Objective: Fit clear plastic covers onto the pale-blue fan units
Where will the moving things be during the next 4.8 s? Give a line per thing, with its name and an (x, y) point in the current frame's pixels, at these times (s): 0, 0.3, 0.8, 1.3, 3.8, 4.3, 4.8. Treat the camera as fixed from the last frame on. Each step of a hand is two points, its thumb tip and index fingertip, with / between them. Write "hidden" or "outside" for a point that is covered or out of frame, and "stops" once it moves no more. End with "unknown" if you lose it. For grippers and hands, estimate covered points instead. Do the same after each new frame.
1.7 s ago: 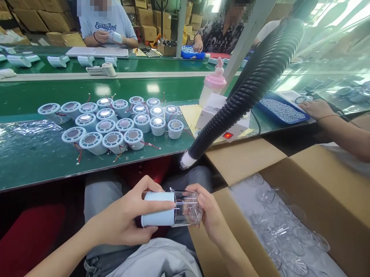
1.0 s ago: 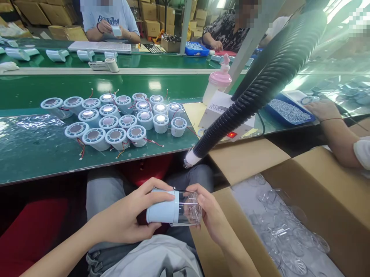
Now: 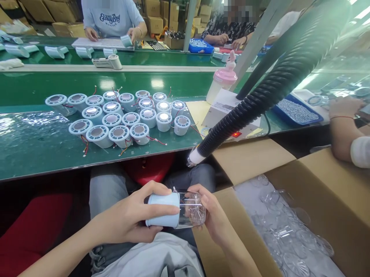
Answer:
pale-blue fan unit: (164, 210) (165, 207) (174, 216) (172, 213) (110, 54) stops
clear plastic cover: (191, 209) (191, 208) (178, 216) (175, 214) (111, 57) stops
pale-blue fan unit: (140, 134) (140, 134) (140, 134) (140, 134) (140, 134) (136, 135) (138, 174)
left hand: (156, 222)/(178, 213) (159, 225)/(177, 222) (166, 243)/(182, 201) (168, 228)/(175, 192) (129, 142)/(139, 127) (132, 147)/(143, 135) (143, 150)/(149, 167)
right hand: (200, 192)/(188, 195) (198, 192)/(187, 195) (187, 191)/(177, 202) (182, 243)/(181, 201) unknown

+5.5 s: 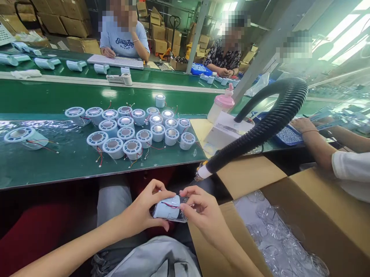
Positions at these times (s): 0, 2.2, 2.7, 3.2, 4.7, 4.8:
pale-blue fan unit: (167, 208) (8, 161) (7, 152) stops
clear plastic cover: (178, 211) hidden hidden (186, 210) (170, 202) (171, 207)
pale-blue fan unit: (145, 138) (145, 138) (145, 138) (139, 148) (167, 202) (168, 206)
left hand: (171, 229)/(176, 195) (18, 161)/outside (140, 150)/(145, 134) (136, 131)/(145, 142) (166, 219)/(171, 187) (166, 221)/(172, 189)

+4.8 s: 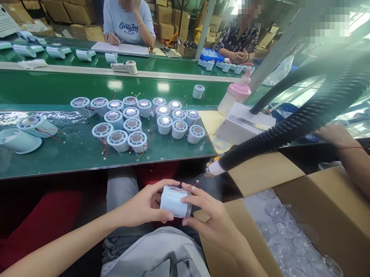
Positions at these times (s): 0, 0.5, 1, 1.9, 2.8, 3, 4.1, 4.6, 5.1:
clear plastic cover: (179, 202) (181, 211) (182, 212) (184, 216) (183, 219) (179, 216) (206, 181) (209, 181) (212, 202)
pale-blue fan unit: (175, 202) (177, 210) (178, 209) (179, 214) (178, 218) (175, 214) (197, 178) (199, 178) (200, 200)
left hand: (174, 217)/(179, 184) (171, 234)/(183, 190) (170, 231)/(181, 190) (167, 235)/(184, 196) (170, 237)/(183, 201) (172, 233)/(179, 195) (195, 182)/(193, 166) (195, 186)/(196, 166) (187, 219)/(193, 181)
right hand: (184, 218)/(179, 202) (187, 226)/(187, 200) (189, 219)/(188, 197) (193, 192)/(183, 206) (198, 198)/(180, 215) (183, 242)/(189, 192) (193, 194)/(201, 178) (193, 194)/(205, 178) (202, 211)/(199, 206)

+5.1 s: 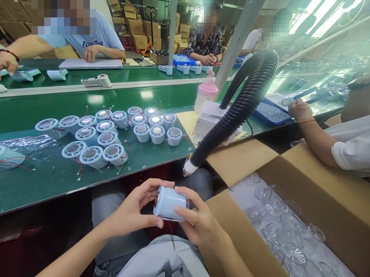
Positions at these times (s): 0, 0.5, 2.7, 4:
clear plastic cover: (174, 205) (173, 209) (151, 102) (151, 102)
pale-blue fan unit: (171, 204) (170, 208) (151, 101) (151, 101)
pale-blue fan unit: (115, 155) (115, 155) (128, 182) (158, 205)
left hand: (164, 226)/(170, 186) (160, 234)/(167, 190) (128, 172)/(134, 172) (161, 226)/(167, 194)
right hand: (183, 214)/(173, 210) (177, 232)/(172, 215) (198, 196)/(198, 187) (169, 197)/(176, 209)

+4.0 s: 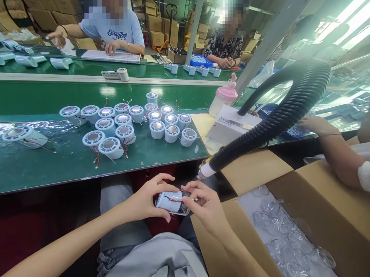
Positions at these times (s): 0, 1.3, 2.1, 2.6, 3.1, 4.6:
pale-blue fan unit: (169, 202) (177, 198) (195, 179) (194, 182) (191, 186) (164, 225)
clear plastic cover: (180, 205) (182, 200) (198, 183) (197, 185) (199, 194) (170, 227)
left hand: (173, 223)/(180, 193) (174, 214)/(178, 176) (197, 182)/(192, 163) (198, 185)/(194, 164) (187, 181)/(185, 167) (157, 256)/(170, 201)
right hand: (183, 196)/(190, 208) (186, 217)/(189, 191) (200, 194)/(200, 181) (198, 195)/(199, 182) (199, 204)/(201, 186) (176, 249)/(178, 211)

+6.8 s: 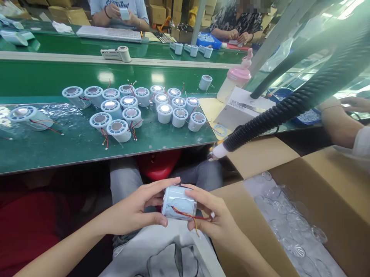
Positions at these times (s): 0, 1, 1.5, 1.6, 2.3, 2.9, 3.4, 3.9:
pale-blue fan unit: (179, 203) (146, 71) stops
clear plastic cover: (182, 204) (147, 73) stops
pale-blue fan unit: (119, 130) (119, 130) (114, 132) (114, 133) (161, 185) (160, 183) (172, 185) (171, 185)
clear plastic cover: hidden hidden hidden hidden (182, 174) (179, 184) (179, 186) (175, 185)
left hand: (170, 223)/(182, 180) (159, 72)/(156, 68) (121, 142)/(122, 122) (120, 140)/(120, 122) (165, 174)/(173, 178) (165, 178)/(171, 177) (173, 204)/(180, 175) (170, 198)/(175, 169)

